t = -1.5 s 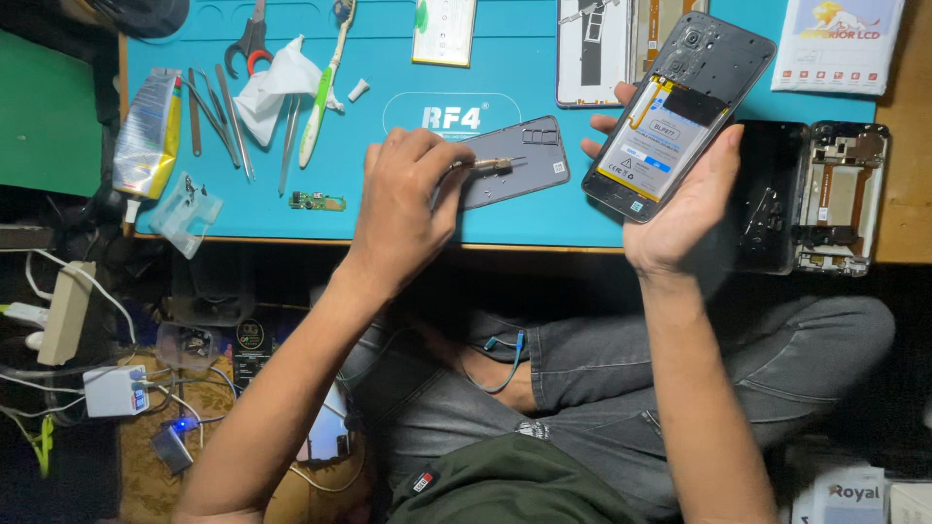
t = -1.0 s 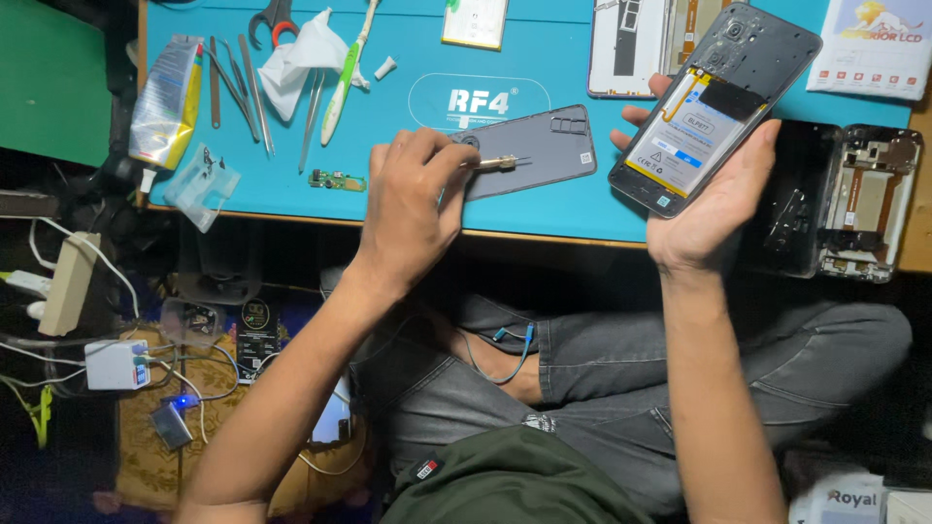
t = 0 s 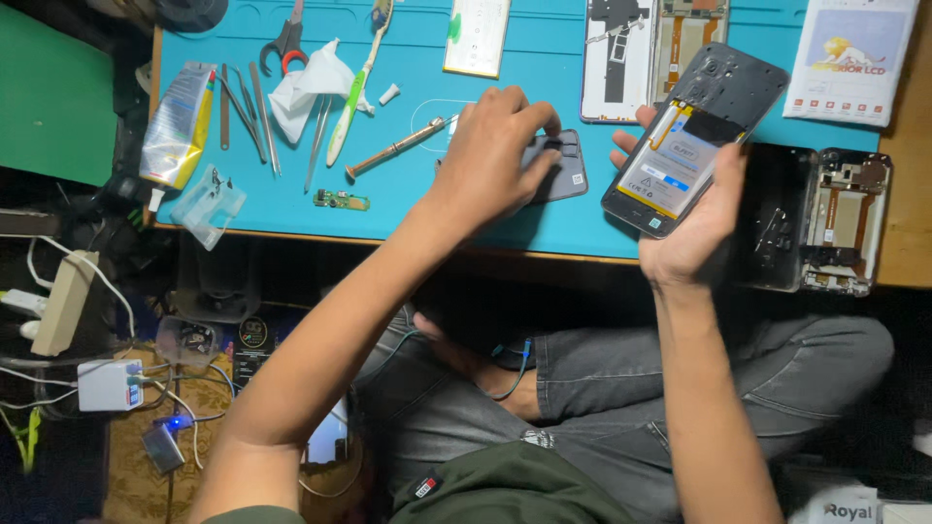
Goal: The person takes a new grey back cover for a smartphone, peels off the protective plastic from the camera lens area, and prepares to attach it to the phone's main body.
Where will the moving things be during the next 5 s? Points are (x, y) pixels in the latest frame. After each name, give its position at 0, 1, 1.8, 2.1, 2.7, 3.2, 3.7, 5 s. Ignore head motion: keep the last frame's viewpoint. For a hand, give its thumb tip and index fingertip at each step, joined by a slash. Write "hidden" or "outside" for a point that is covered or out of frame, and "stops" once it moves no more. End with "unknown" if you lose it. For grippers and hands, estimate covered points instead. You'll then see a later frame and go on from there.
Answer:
grey phone back cover: (536, 170) (510, 178) (528, 324) (557, 340) (553, 367) (549, 365) (543, 376) (554, 424)
realme smartphone body: (695, 140) (652, 204) (627, 220) stops
black SIM card tray: (559, 141) (549, 106) stops
left hand: (556, 151)/(550, 132) (478, 190)/(477, 151) (477, 294)/(478, 264) (509, 341)/(528, 310) (482, 303)/(495, 317) (480, 312)/(501, 313) (491, 323)/(499, 327) (534, 341)/(528, 340)
right hand: (733, 150)/(679, 106) (641, 212)/(692, 161) (558, 352)/(566, 303) (563, 353)/(533, 306) (602, 337)/(555, 333) (570, 343)/(569, 350) (559, 342)/(544, 334) (577, 360)/(537, 341)

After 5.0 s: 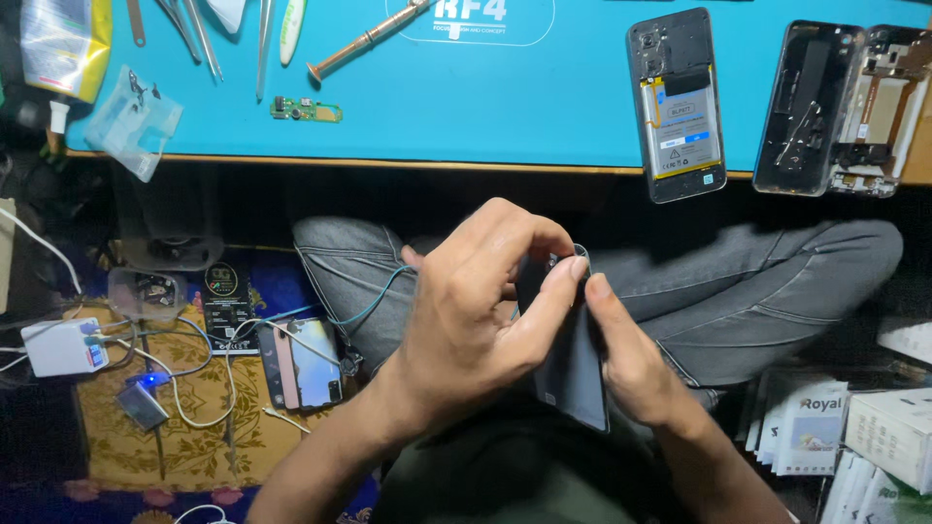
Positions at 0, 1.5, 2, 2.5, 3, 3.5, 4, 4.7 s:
grey phone back cover: (574, 349) (485, 275) (504, 281) (525, 276) (566, 290) (569, 322) (574, 311) (577, 314)
realme smartphone body: (676, 105) (676, 107) (657, 110) stops
left hand: (575, 258)/(566, 257) (436, 240)/(431, 234) (458, 244)/(450, 238) (481, 236)/(472, 231) (551, 245)/(522, 188) (572, 266)/(573, 270) (588, 265)/(574, 267) (515, 248)/(507, 259)
right hand: (596, 281)/(545, 265) (713, 160)/(714, 128) (683, 156)/(695, 120) (696, 187)/(733, 122) (583, 251)/(545, 203) (590, 287)/(560, 239) (605, 277)/(595, 250) (632, 237)/(597, 238)

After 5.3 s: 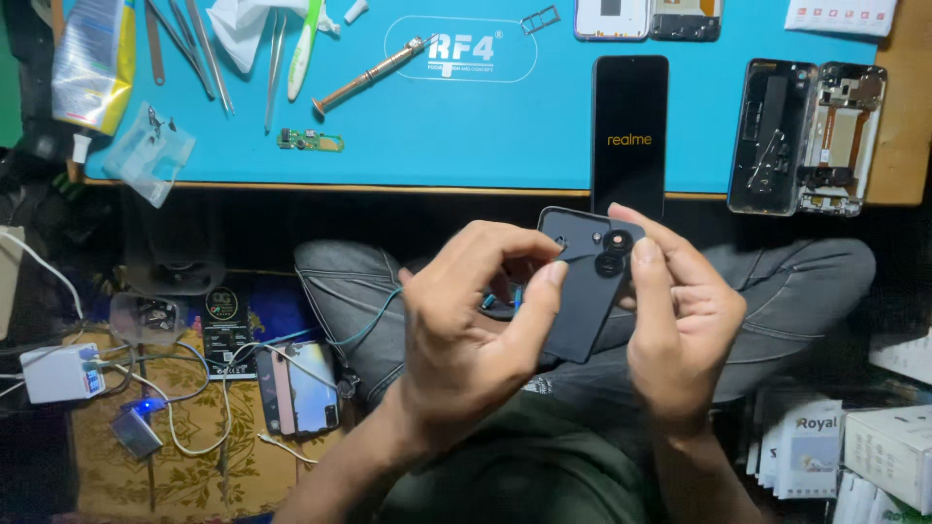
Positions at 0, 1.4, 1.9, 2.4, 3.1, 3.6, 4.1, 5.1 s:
grey phone back cover: (582, 287) (553, 297) (579, 303) (617, 261) (603, 298) (615, 276) (573, 269) (503, 300)
thin black adhesive strip: hidden (561, 261) (531, 262) (548, 219) (611, 207) (509, 181) (541, 180) (493, 215)
left hand: (553, 262)/(556, 258) (579, 271)/(554, 261) (529, 257)/(524, 263) (554, 265)/(545, 235) (607, 224)/(603, 224) (498, 190)/(504, 197) (549, 209)/(549, 191) (487, 225)/(486, 229)
right hand: (644, 242)/(617, 211) (630, 293)/(605, 255) (623, 251)/(596, 246) (702, 221)/(663, 210) (615, 239)/(608, 225) (674, 211)/(661, 206) (579, 240)/(578, 204) (555, 227)/(527, 225)

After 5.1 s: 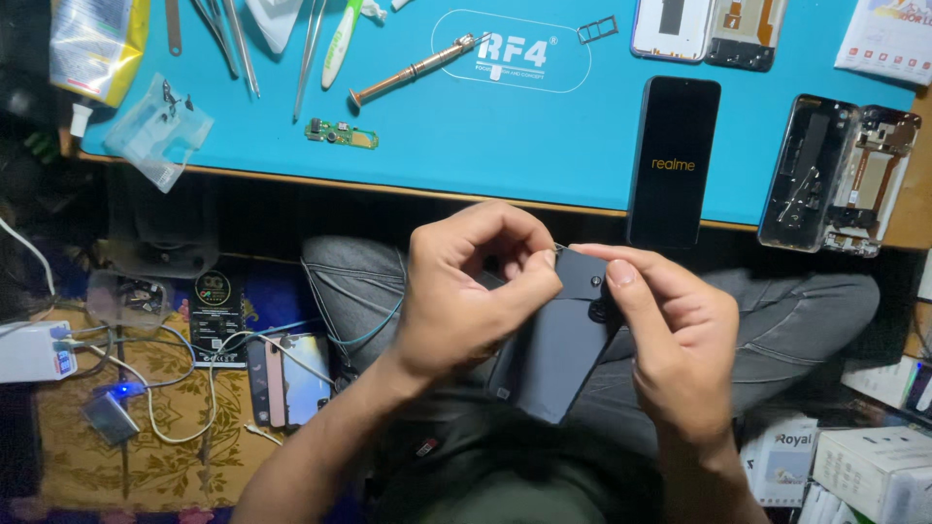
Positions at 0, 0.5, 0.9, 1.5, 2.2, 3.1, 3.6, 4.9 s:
grey phone back cover: (556, 335) (576, 311) (589, 320) (586, 328) (609, 303) (638, 307) (619, 315) (619, 325)
thin black adhesive strip: (558, 249) (573, 254) (586, 259) hidden hidden hidden hidden hidden
left hand: (548, 258)/(550, 264) (580, 263)/(564, 279) (572, 256)/(558, 283) (579, 264)/(580, 261) (558, 280)/(550, 260) (579, 290)/(580, 288) (615, 282)/(620, 280) (607, 292)/(607, 275)
right hand: (614, 263)/(579, 256) (586, 286)/(577, 250) (626, 275)/(615, 259) (611, 280)/(598, 266) (682, 245)/(674, 238) (720, 252)/(711, 242) (632, 301)/(630, 274) (676, 280)/(671, 261)

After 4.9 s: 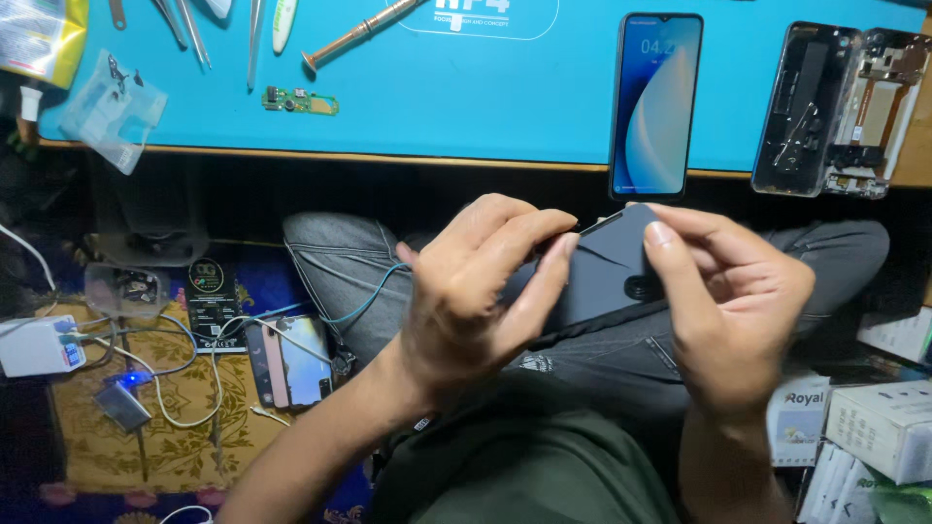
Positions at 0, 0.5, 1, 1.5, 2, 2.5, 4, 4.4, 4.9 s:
grey phone back cover: (590, 277) (577, 292) (606, 290) (645, 279) (607, 283) (574, 288) (595, 284) (602, 257) (584, 275)
thin black adhesive strip: hidden hidden hidden hidden hidden (575, 238) (588, 227) (524, 208) hidden
left hand: (567, 239)/(567, 221) (578, 265)/(572, 276) (596, 253)/(602, 257) (621, 227)/(625, 242) (608, 240)/(609, 222) (559, 254)/(560, 243) (579, 258)/(570, 227) (509, 221)/(508, 217) (564, 241)/(567, 233)
right hand: (653, 227)/(648, 208) (581, 280)/(578, 265) (601, 274)/(594, 257) (648, 244)/(642, 231) (621, 250)/(619, 237) (604, 242)/(605, 229) (637, 235)/(639, 222) (685, 217)/(705, 202) (633, 245)/(634, 231)

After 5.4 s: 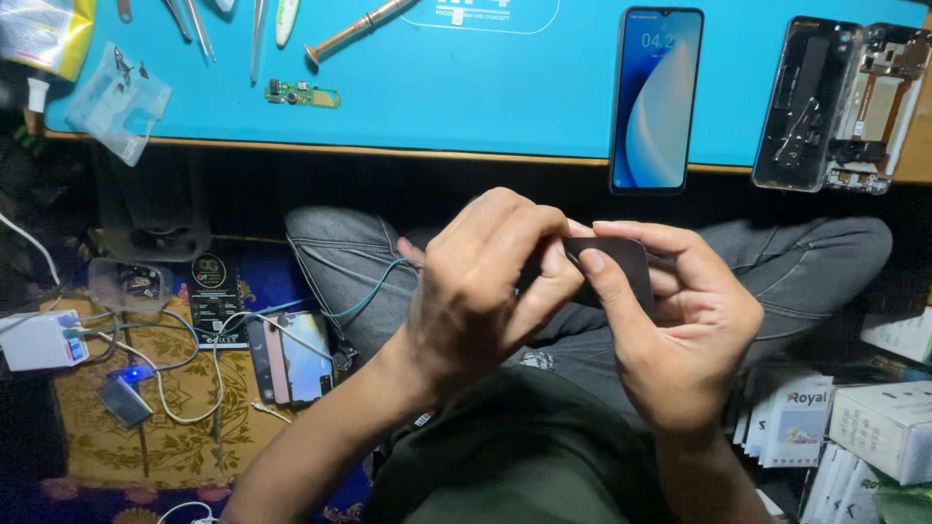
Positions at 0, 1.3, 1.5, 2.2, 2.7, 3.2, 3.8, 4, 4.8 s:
grey phone back cover: (582, 274) (545, 248) (485, 238) (331, 261) (381, 232) (431, 237) (564, 275) (560, 276) (550, 265)
thin black adhesive strip: hidden (418, 168) (348, 191) hidden hidden hidden hidden hidden hidden
left hand: (560, 239)/(564, 235) (393, 182)/(406, 159) (334, 198)/(340, 192) (120, 85)/(111, 88) (92, 104)/(116, 100) (183, 124)/(207, 131) (528, 257)/(527, 231) (531, 233)/(534, 243) (512, 237)/(514, 246)
right hand: (589, 252)/(605, 230) (583, 229)/(609, 180) (520, 215)/(540, 169) (350, 235)/(354, 188) (406, 207)/(416, 159) (467, 210)/(481, 161) (574, 242)/(578, 249) (572, 247)/(589, 282) (558, 248)/(562, 235)

